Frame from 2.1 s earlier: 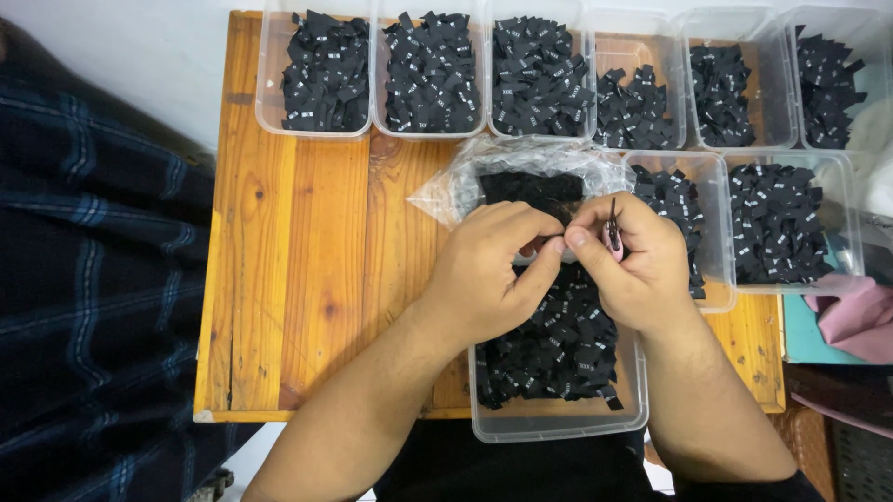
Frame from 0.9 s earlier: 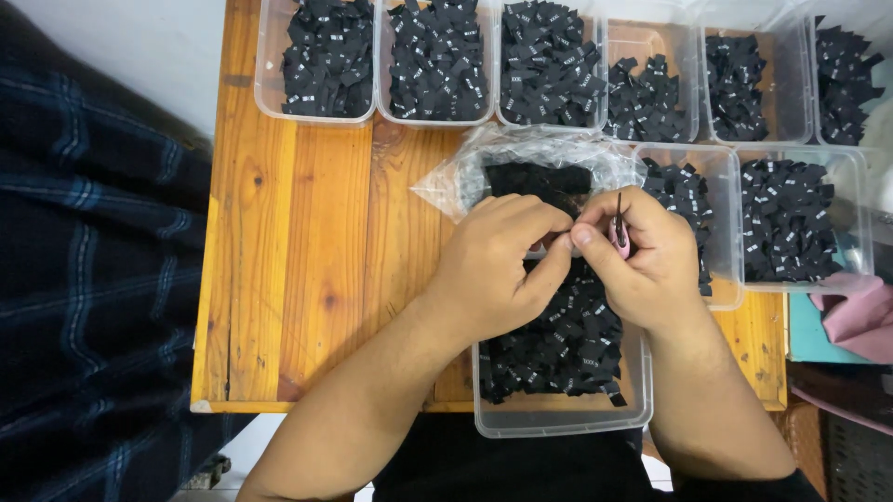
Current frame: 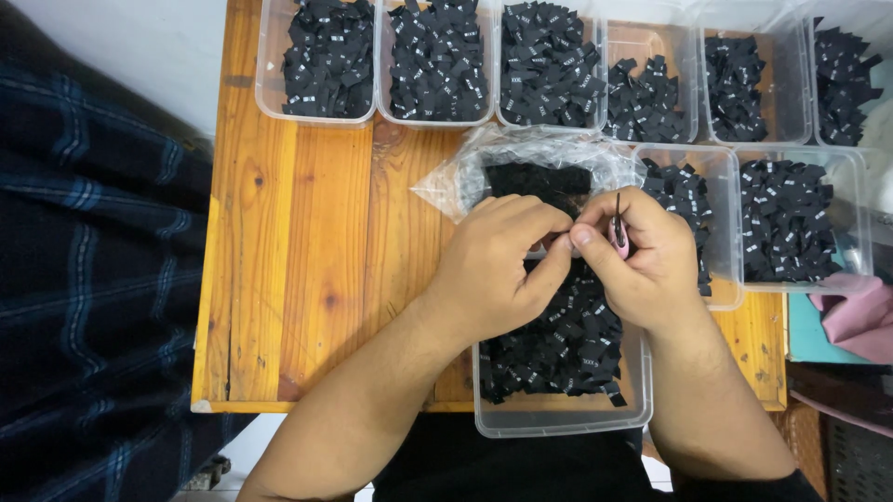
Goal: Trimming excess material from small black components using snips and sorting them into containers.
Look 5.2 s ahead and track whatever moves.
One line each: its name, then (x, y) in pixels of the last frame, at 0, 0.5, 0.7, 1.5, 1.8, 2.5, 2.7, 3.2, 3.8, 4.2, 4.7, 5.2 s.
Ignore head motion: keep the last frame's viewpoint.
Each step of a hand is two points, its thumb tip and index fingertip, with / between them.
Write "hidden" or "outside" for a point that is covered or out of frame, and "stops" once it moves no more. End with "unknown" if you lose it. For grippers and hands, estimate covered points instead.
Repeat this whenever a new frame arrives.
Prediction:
pink thread snips: (618, 231) (616, 232) (617, 232) (616, 231) (615, 232) (615, 232) (615, 231) (614, 231) (614, 232) (614, 232) (616, 233) (639, 233)
left hand: (570, 234)/(576, 238) (571, 236)/(572, 239) (570, 235)/(573, 237) (569, 237)/(575, 236) (570, 237)/(573, 236) (568, 240)/(574, 239) (568, 239)/(575, 239) (567, 239)/(573, 241) (567, 240)/(573, 241) (568, 242)/(571, 242) (565, 308)/(559, 283) (567, 311)/(551, 309)
right hand: (573, 226)/(580, 225) (573, 226)/(580, 225) (573, 227)/(580, 226) (571, 224)/(580, 225) (570, 224)/(579, 226) (569, 226)/(579, 228) (569, 226)/(580, 228) (568, 226)/(579, 227) (569, 227)/(579, 229) (567, 228)/(581, 232) (576, 227)/(584, 228) (592, 222)/(598, 226)

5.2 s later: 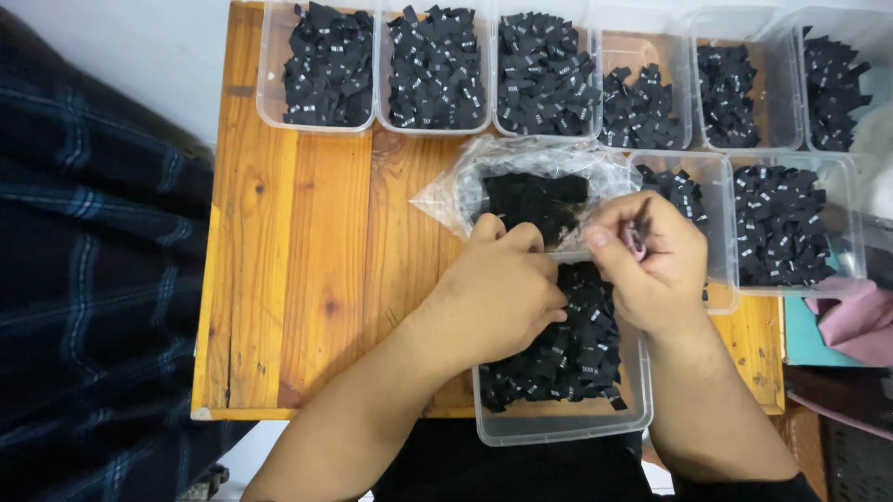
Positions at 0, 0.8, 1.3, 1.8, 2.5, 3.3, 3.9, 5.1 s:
pink thread snips: (635, 237) (653, 253) (643, 257) (647, 256) (607, 242) (594, 253) (601, 247) (598, 261)
small black fabric label: hidden (580, 250) (581, 257) (585, 260) (560, 226) (568, 235) (569, 234) (573, 247)
left hand: (565, 315)/(549, 314) (575, 258)/(577, 249) (577, 266)/(576, 261) (588, 276)/(587, 255) (557, 236)/(560, 225) (563, 238)/(565, 242) (563, 238)/(566, 241) (567, 249)/(570, 250)
right hand: (589, 227)/(594, 230) (601, 261)/(597, 240) (589, 254)/(588, 251) (600, 253)/(601, 252) (601, 262)/(579, 215) (587, 268)/(570, 231) (597, 257)/(575, 227) (591, 273)/(570, 238)

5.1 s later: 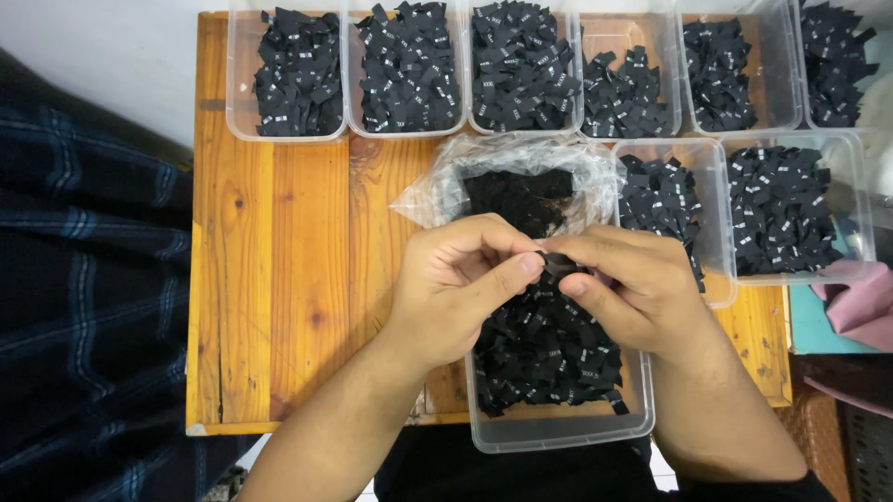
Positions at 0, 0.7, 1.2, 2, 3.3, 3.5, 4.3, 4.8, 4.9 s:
pink thread snips: (573, 268) (575, 255) (578, 258) (580, 253) (598, 241) (617, 230) (620, 244) (637, 247) (629, 250)
small black fabric label: (541, 257) (541, 246) (549, 249) (548, 244) (549, 245) (541, 252) (550, 239) (568, 257) (563, 259)
left hand: (536, 259)/(539, 260) (533, 248)/(536, 246) (540, 252)/(547, 249) (540, 248)/(546, 249) (537, 253)/(542, 241) (541, 255)/(546, 249) (550, 263)/(544, 215) (572, 279)/(569, 234) (563, 267)/(566, 241)
right hand: (566, 281)/(545, 244) (566, 270)/(546, 234) (564, 268)/(548, 235) (564, 265)/(545, 230) (552, 268)/(565, 208) (591, 243)/(569, 212) (585, 255)/(569, 226) (578, 256)/(577, 248) (574, 258)/(573, 250)

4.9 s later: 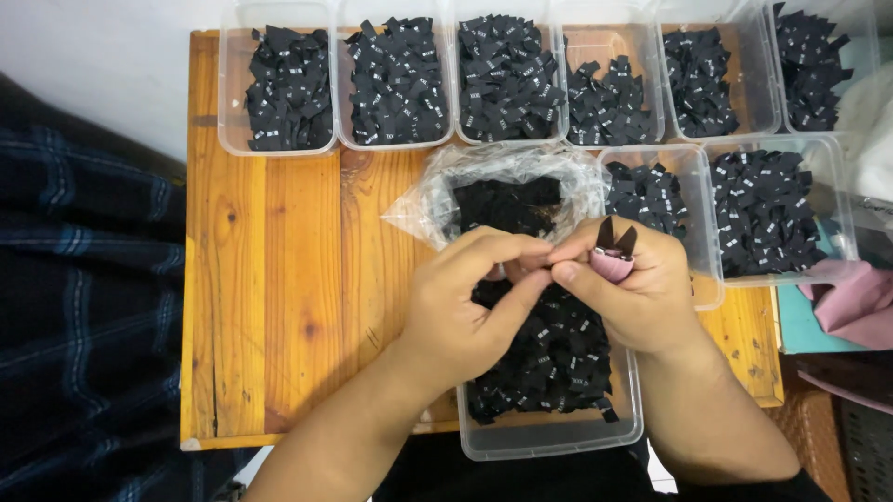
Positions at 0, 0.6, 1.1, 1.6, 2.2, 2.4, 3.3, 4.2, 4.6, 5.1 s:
pink thread snips: (613, 255) (612, 253) (613, 256) (601, 244) (564, 251) stops
small black fabric label: (548, 265) (545, 257) (546, 258) (525, 237) (515, 234) (514, 235) (513, 241) stops
left hand: (547, 273)/(550, 247) (544, 263)/(550, 250) (542, 261)/(548, 252) (515, 243)/(528, 232) (511, 240)/(517, 229) (508, 240)/(515, 230) (506, 242)/(512, 243) stops
right hand: (560, 264)/(559, 256) (558, 255)/(557, 251) (558, 256)/(557, 252) (588, 259)/(556, 230) (552, 261)/(542, 221) (547, 261)/(545, 227) (538, 263)/(535, 236) stops

